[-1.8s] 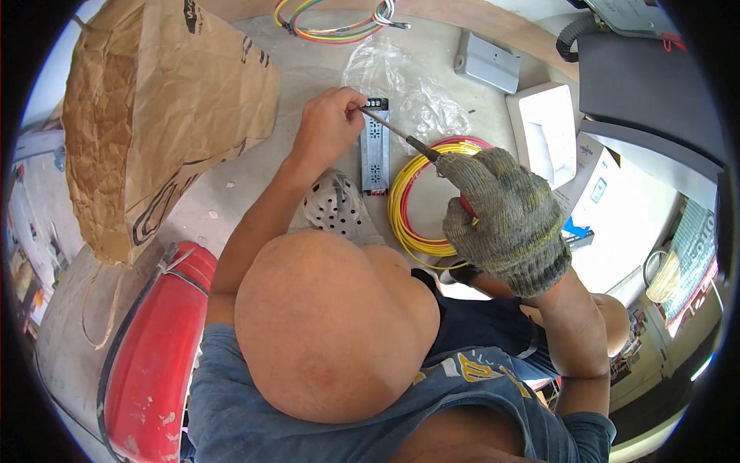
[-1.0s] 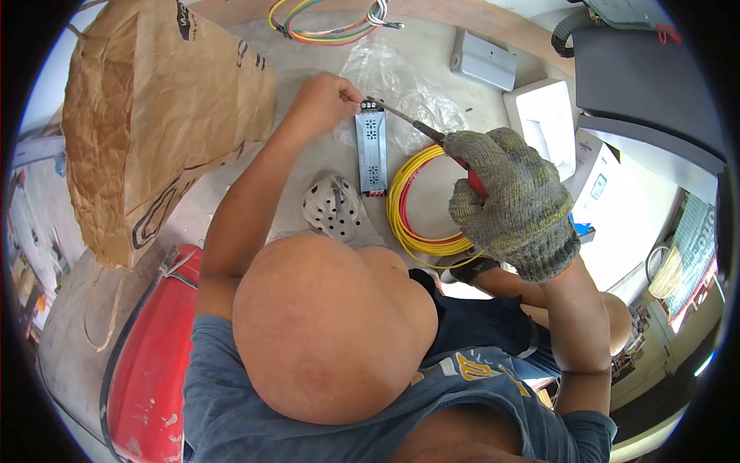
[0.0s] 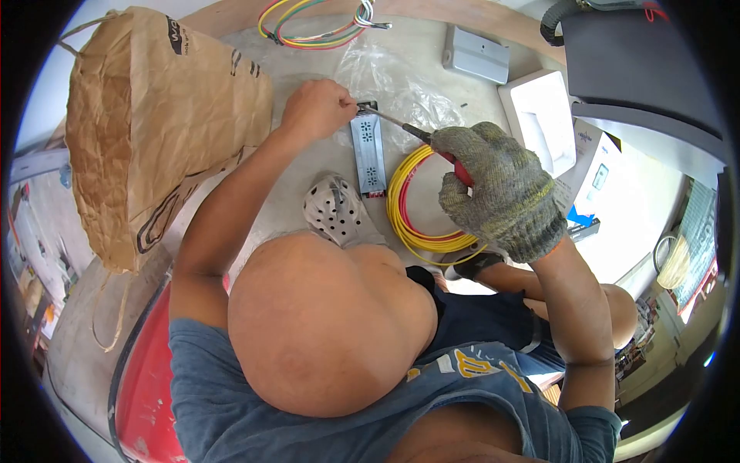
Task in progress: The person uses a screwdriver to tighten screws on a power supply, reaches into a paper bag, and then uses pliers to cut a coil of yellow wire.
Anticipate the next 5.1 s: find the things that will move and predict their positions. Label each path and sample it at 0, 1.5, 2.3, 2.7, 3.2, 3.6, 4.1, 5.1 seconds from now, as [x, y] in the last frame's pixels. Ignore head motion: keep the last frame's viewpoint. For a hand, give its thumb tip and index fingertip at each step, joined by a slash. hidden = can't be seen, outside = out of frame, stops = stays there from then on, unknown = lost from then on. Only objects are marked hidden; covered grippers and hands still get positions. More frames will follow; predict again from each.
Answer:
red-handled screwdriver: [422, 135] [388, 140] [384, 136] [384, 136] [384, 136] [384, 141] [385, 138] [383, 134]
right hand: [461, 183]/[445, 140] [421, 195]/[403, 155] [426, 249]/[398, 151] [425, 232]/[403, 149] [420, 199]/[403, 149] [422, 227]/[392, 154] [422, 210]/[397, 155] [422, 188]/[404, 148]

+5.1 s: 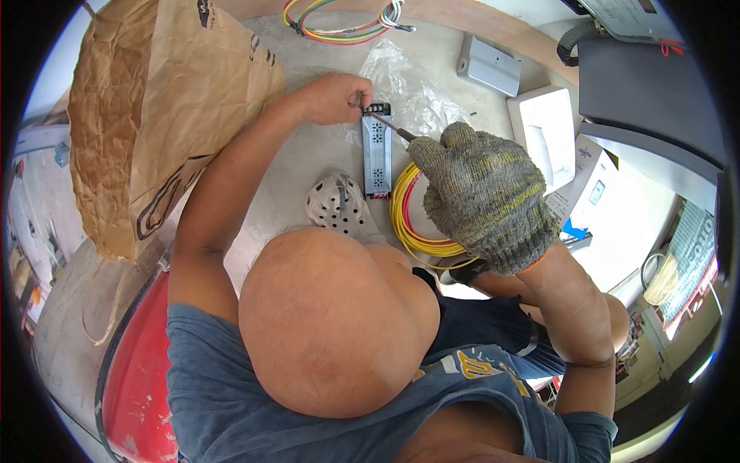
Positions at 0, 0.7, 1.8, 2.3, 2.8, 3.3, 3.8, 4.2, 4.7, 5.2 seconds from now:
red-handled screwdriver: [407, 135] [417, 121] [406, 129] [407, 131] [420, 137] [438, 149] [434, 149] [433, 150] [430, 153] [429, 144]
left hand: [355, 115]/[361, 106] [358, 115]/[360, 104] [356, 108]/[360, 105] [363, 100]/[357, 103] [361, 88]/[360, 95] [357, 110]/[359, 109] [359, 105]/[358, 106] [356, 109]/[357, 105] [354, 118]/[355, 108] [360, 113]/[364, 105]
right hand: [440, 192]/[427, 152] [455, 171]/[439, 131] [442, 177]/[426, 140] [441, 184]/[425, 146] [458, 194]/[438, 157] [478, 196]/[462, 164] [467, 200]/[454, 166] [462, 199]/[453, 158] [463, 204]/[454, 165] [464, 194]/[450, 151]

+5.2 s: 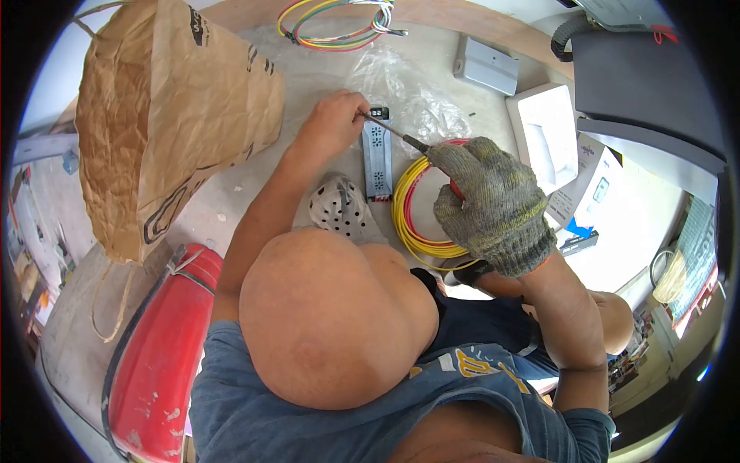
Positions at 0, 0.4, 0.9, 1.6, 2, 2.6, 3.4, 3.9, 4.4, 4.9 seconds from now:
red-handled screwdriver: [421, 147] [433, 139] [436, 143] [432, 148] [422, 147] [404, 147] [413, 144] [429, 147] [418, 143] [410, 141]
right hand: [457, 195]/[442, 153] [469, 188]/[454, 146] [472, 193]/[458, 150] [462, 193]/[450, 152] [452, 190]/[439, 152] [428, 204]/[424, 169] [441, 186]/[431, 150] [469, 190]/[451, 151] [452, 188]/[438, 149] [441, 185]/[427, 149]

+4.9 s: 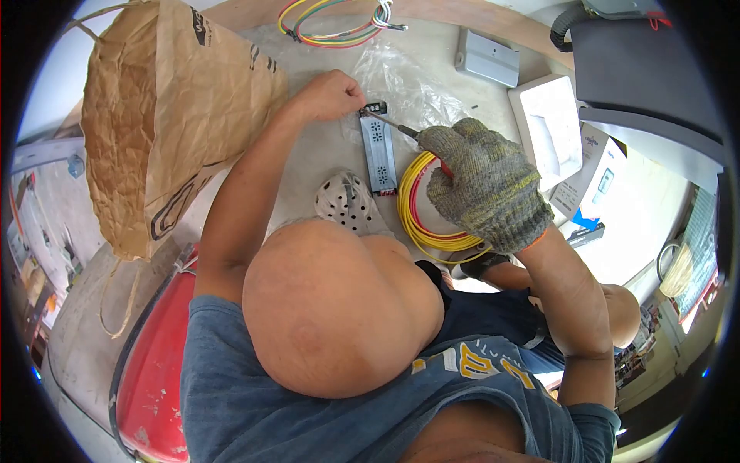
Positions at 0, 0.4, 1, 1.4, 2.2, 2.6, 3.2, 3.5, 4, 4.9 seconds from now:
red-handled screwdriver: [412, 133] [411, 130] [370, 140] [346, 124] [349, 129] hidden hidden hidden hidden hidden
left hand: [360, 104]/[358, 104] [353, 106]/[356, 104] [347, 113]/[359, 107] [340, 137]/[336, 108] [359, 406]/[304, 364] [359, 401]/[304, 362] outside unknown
right hand: [444, 176]/[429, 140] [412, 153]/[411, 116] [375, 169]/[375, 120] [358, 151]/[333, 97] [328, 159]/[314, 112] [336, 163]/[334, 106] [338, 159]/[327, 110] [333, 168]/[326, 114] [360, 160]/[354, 106] [349, 172]/[338, 126]

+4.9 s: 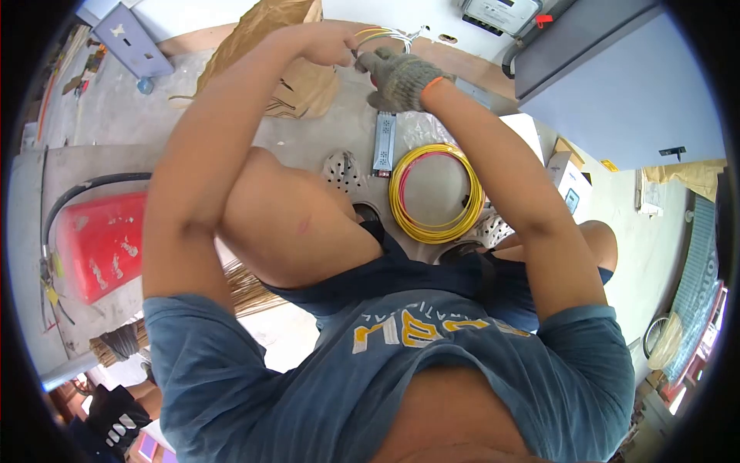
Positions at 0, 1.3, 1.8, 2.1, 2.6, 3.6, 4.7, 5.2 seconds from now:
left hand: [348, 60]/[351, 51] [379, 93]/[380, 83] [386, 93]/[385, 86] [388, 93]/[389, 84] [386, 98]/[388, 87] [383, 102]/[382, 89] [382, 98]/[386, 89] [387, 92]/[391, 79]
right hand: [370, 87]/[371, 71] [375, 78]/[377, 76] [390, 74]/[387, 75] [390, 77]/[379, 73] [375, 72]/[375, 66] [385, 79]/[389, 72] [384, 79]/[386, 76] [383, 75]/[393, 68]

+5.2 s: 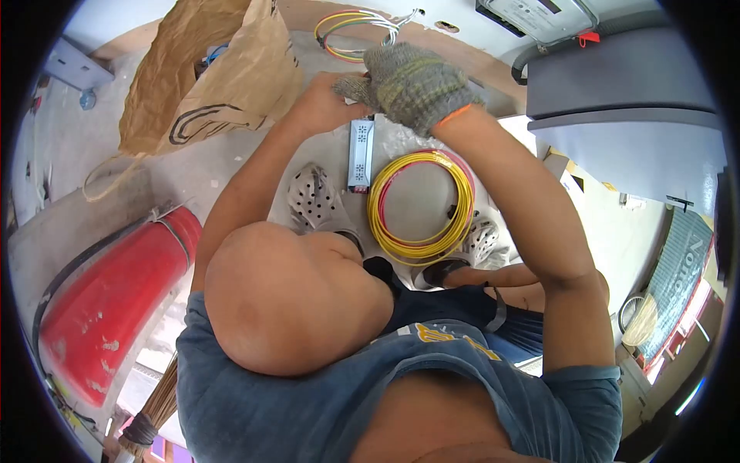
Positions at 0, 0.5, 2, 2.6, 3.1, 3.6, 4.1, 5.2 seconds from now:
coil of yellow wire: [420, 206] [420, 206] [430, 200] [619, 254] [566, 245] [587, 250] [429, 229] [351, 170]
left hand: [366, 106]/[372, 86] [371, 110]/[375, 88] [449, 163]/[456, 135] [635, 265]/[643, 215] [607, 236]/[590, 216] [619, 217]/[596, 211] [499, 239]/[487, 230] [195, 109]/[212, 102]
right hand: [364, 93]/[378, 80] [359, 95]/[380, 79] [478, 184]/[482, 170] [649, 267]/[647, 241] [622, 267]/[610, 245] [637, 339]/[637, 319] [623, 375]/[626, 375] [281, 86]/[264, 86]

